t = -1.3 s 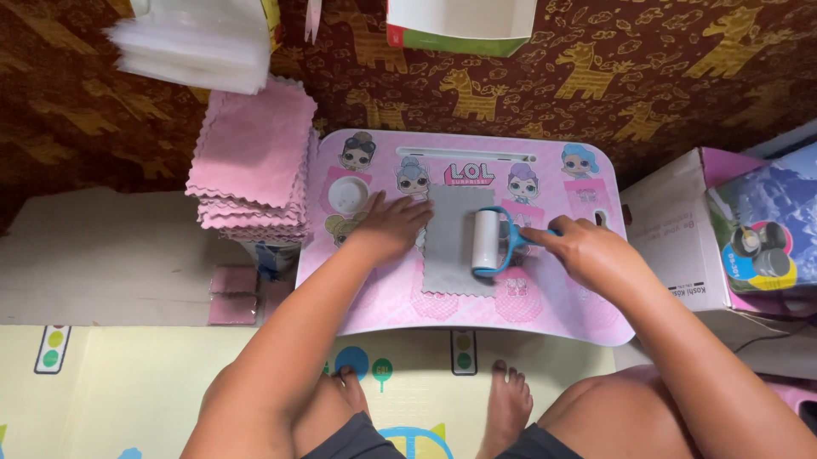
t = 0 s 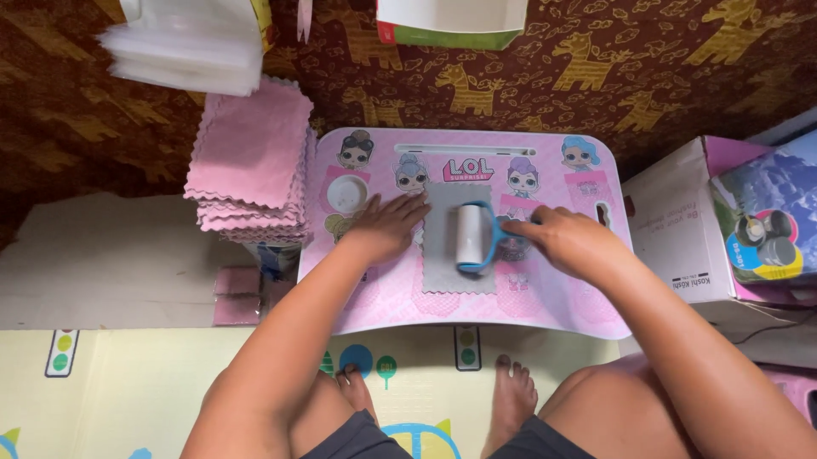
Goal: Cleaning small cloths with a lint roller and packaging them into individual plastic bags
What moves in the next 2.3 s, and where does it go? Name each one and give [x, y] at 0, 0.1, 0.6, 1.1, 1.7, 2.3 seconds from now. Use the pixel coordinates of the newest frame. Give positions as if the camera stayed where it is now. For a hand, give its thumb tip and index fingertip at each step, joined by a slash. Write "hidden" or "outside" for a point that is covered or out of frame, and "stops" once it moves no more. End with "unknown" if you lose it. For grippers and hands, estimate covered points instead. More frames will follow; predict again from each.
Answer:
blue-handled lint roller: [485, 236] [502, 236] [506, 247] [454, 248] [460, 249] [510, 252]
left hand: [405, 231]/[428, 207] [418, 235]/[429, 206] [425, 235]/[429, 206] [414, 226]/[421, 202] stops
right hand: [537, 238]/[509, 226] [555, 242]/[526, 226] [558, 251]/[534, 236] [503, 255]/[476, 242] [505, 256]/[480, 243] [560, 260]/[533, 244]

